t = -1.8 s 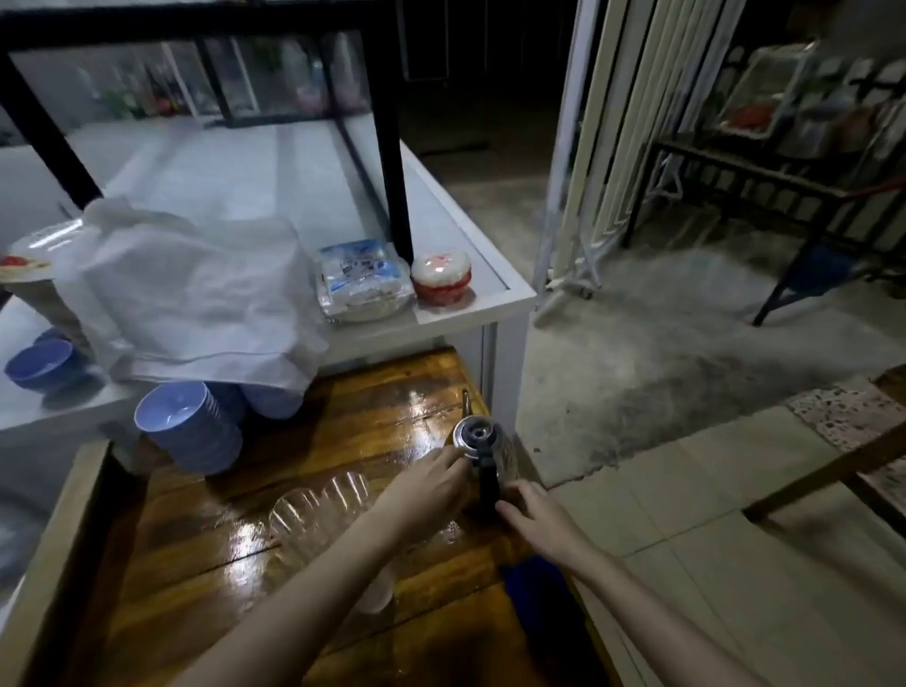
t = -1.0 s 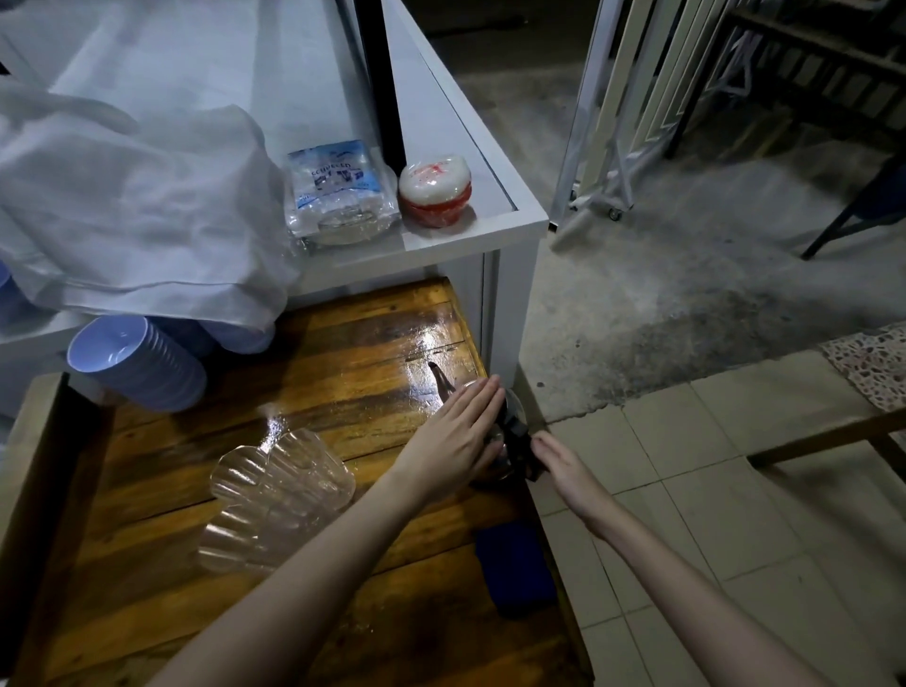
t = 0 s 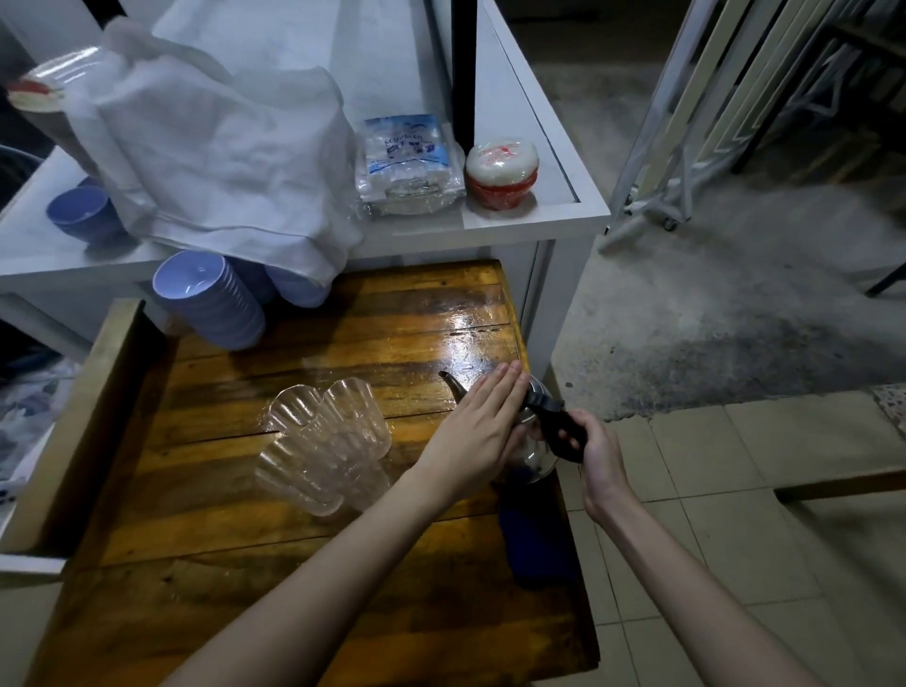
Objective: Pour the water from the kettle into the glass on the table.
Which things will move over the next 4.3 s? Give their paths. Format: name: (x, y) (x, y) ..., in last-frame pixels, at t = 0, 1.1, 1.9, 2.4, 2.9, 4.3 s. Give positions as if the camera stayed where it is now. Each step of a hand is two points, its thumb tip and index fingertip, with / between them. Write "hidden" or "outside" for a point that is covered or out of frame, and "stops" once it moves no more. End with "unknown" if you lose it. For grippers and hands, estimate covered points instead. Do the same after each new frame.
steel kettle with black handle: (524, 432) (446, 539) (451, 532) (453, 516) (455, 509) (467, 504)
left hand: (526, 420)/(524, 369) (437, 517)/(436, 440) (427, 508)/(417, 435) (423, 500)/(410, 426) (421, 496)/(403, 424) (432, 491)/(406, 419)
right hand: (573, 412)/(551, 418) (521, 477)/(503, 475) (506, 449)/(483, 472) (502, 437)/(487, 455) (493, 431)/(480, 450) (492, 412)/(484, 449)

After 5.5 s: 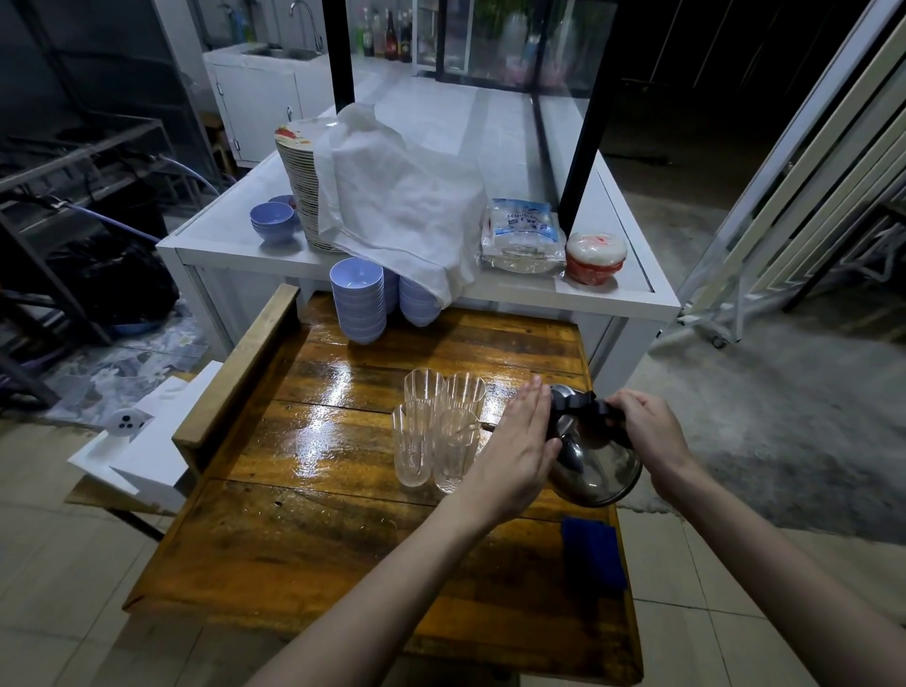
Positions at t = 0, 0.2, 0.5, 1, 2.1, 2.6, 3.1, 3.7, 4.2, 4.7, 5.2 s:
steel kettle with black handle: (587, 449) (586, 449) (585, 447) (587, 453) (561, 417) (555, 410) (550, 407) stops
left hand: (558, 436)/(545, 382) (559, 437)/(544, 383) (557, 436)/(544, 382) (562, 436)/(552, 382) (527, 401)/(514, 351) (521, 397)/(505, 348) (513, 397)/(496, 348) (509, 398)/(492, 350) stops
right hand: (608, 394)/(602, 418) (607, 394)/(602, 419) (606, 393)/(600, 419) (615, 403)/(602, 421) (580, 354)/(569, 381) (568, 346)/(560, 376) (559, 343)/(554, 373) (555, 342)/(548, 374) (556, 339)/(549, 374) stops

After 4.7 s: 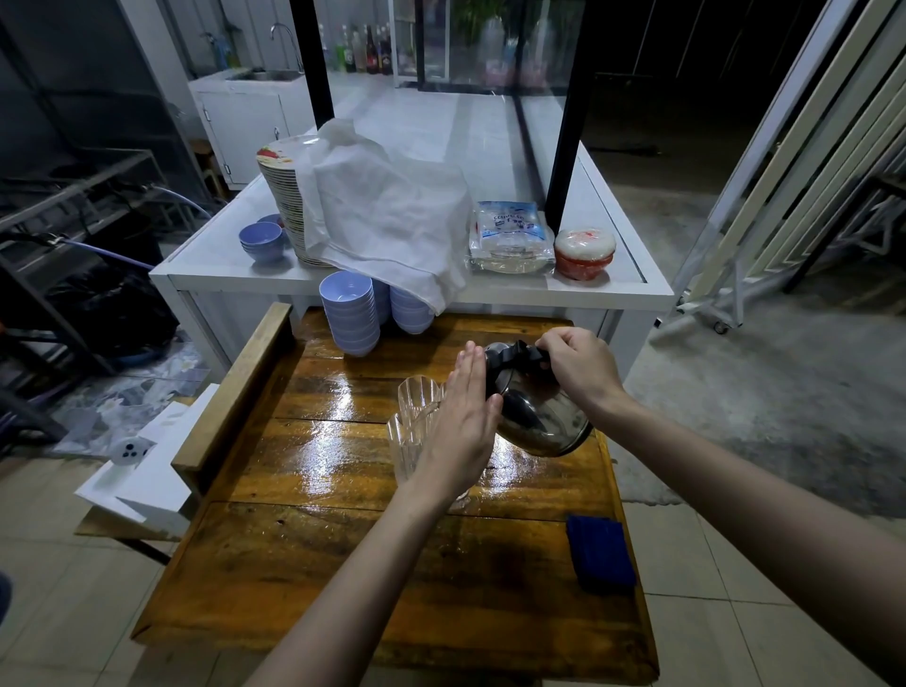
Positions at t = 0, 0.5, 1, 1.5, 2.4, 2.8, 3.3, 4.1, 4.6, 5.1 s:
steel kettle with black handle: (538, 402) (535, 403) (533, 404) (532, 406) (571, 400) (566, 385) (563, 380) (560, 374) stops
left hand: (497, 394)/(479, 347) (495, 394)/(476, 347) (493, 394)/(474, 348) (491, 394)/(474, 348) (537, 376)/(529, 331) (536, 362)/(518, 327) (528, 361)/(511, 330) stops
right hand: (541, 332)/(535, 365) (539, 333)/(534, 367) (537, 332)/(530, 366) (536, 335)/(534, 370) (593, 339)/(584, 361) (580, 323)/(575, 351) (571, 319)/(570, 349) (562, 313)/(568, 344) (562, 310)/(566, 341) (557, 313)/(563, 339)

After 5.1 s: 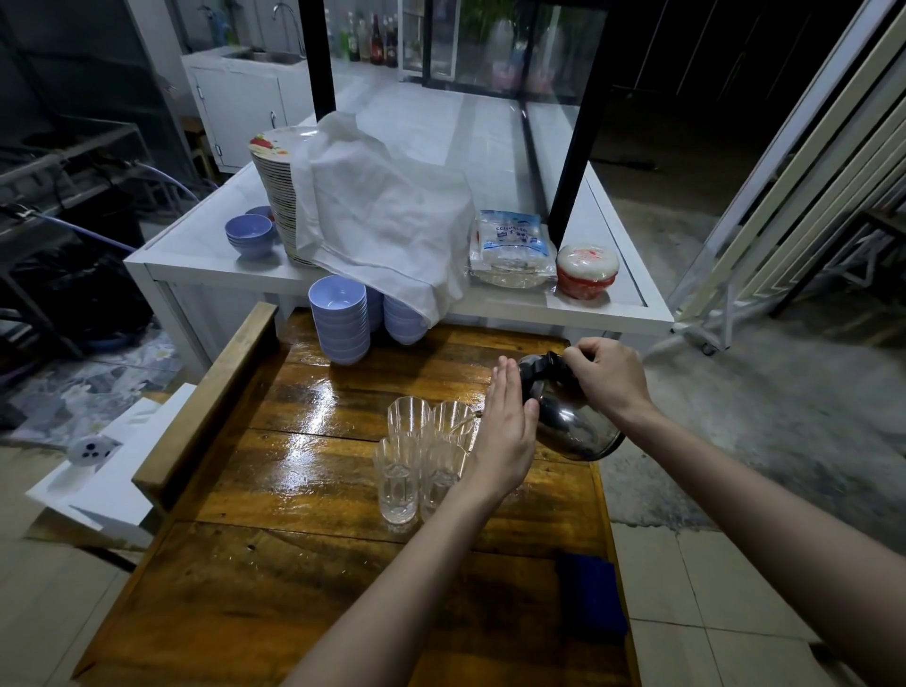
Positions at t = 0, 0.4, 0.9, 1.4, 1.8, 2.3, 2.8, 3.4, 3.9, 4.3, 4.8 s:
steel kettle with black handle: (571, 411) (571, 406) (569, 398) (568, 392) (566, 403) (531, 381) (499, 370) (495, 365) (491, 363) (487, 362) (483, 363)
left hand: (533, 397)/(511, 359) (532, 395)/(511, 357) (530, 391)/(509, 352) (530, 389)/(508, 350) (528, 385)/(510, 347) (493, 369)/(473, 329) (463, 373)/(436, 338) (460, 372)/(428, 339) (458, 373)/(423, 341) (454, 373)/(418, 342) (452, 378)/(417, 345)
right hand: (566, 347)/(570, 375) (561, 344)/(568, 369) (559, 336)/(562, 360) (558, 332)/(561, 355) (563, 341)/(566, 366) (529, 318)/(531, 345) (481, 311)/(488, 335) (473, 307)/(486, 331) (469, 308)/(481, 328) (463, 308)/(477, 329) (457, 311)/(469, 334)

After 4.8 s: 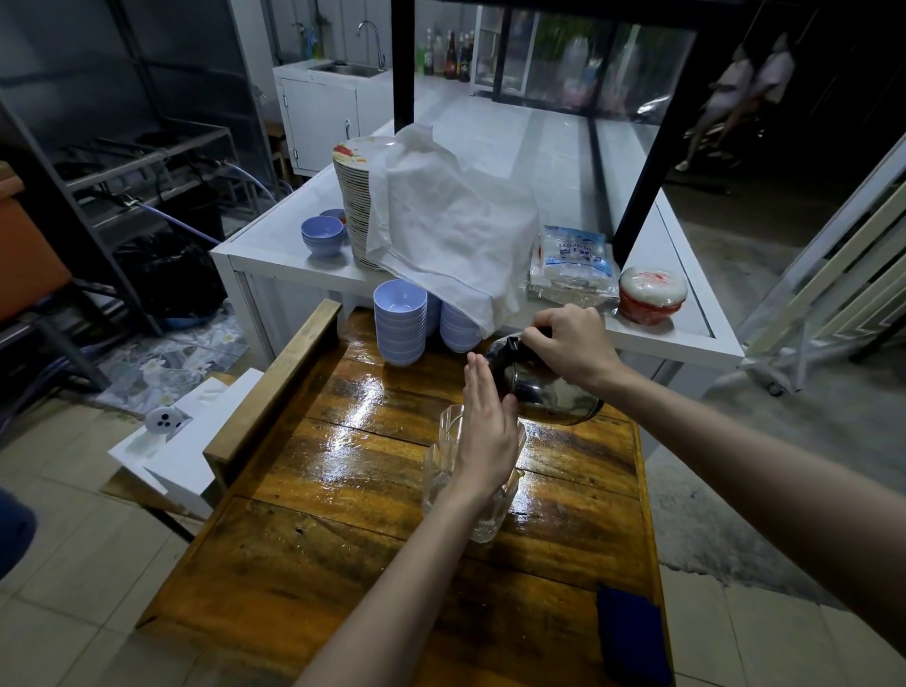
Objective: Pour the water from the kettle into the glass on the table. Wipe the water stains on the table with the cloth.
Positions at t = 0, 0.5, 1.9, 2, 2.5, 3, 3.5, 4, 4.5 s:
steel kettle with black handle: (545, 381) (544, 380) (539, 379) (537, 378) (534, 378) (565, 398) (612, 451) (609, 474) (607, 470)
left hand: (511, 392)/(478, 355) (511, 393)/(477, 356) (509, 398)/(474, 361) (508, 397)/(473, 361) (504, 396)/(469, 359) (536, 372)/(526, 336) (621, 428)/(619, 389) (625, 467)/(623, 426) (628, 494)/(626, 450)
right hand: (524, 326)/(533, 350) (521, 325)/(529, 347) (511, 330)/(526, 344) (510, 328)/(526, 344) (506, 329)/(525, 348) (584, 337)/(586, 368) (665, 428)/(656, 432) (661, 475)/(652, 473) (656, 513)/(657, 503)

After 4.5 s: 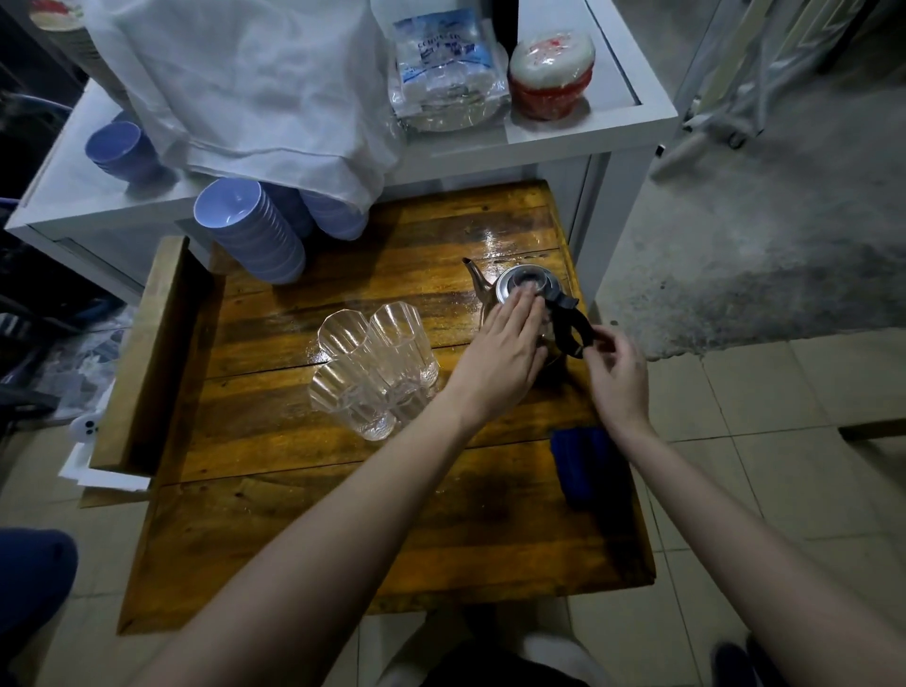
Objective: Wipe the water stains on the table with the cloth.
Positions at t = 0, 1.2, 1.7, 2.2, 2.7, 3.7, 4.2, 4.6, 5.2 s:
blue cloth: (587, 463) (513, 441) (531, 496) (465, 466) (529, 489) (468, 507) (330, 510) (434, 518) (343, 496)
left hand: (543, 343)/(534, 294) (230, 512)/(213, 483) (228, 512)/(215, 483) (200, 525)/(189, 499) (202, 534)/(189, 508) stops
right hand: (587, 347)/(589, 333) (498, 448)/(520, 411) (521, 512)/(535, 462) (446, 477)/(477, 432) (517, 506)/(544, 457) (455, 529)/(471, 479) (314, 534)/(317, 486) (428, 541)/(426, 487) (321, 517)/(336, 467)

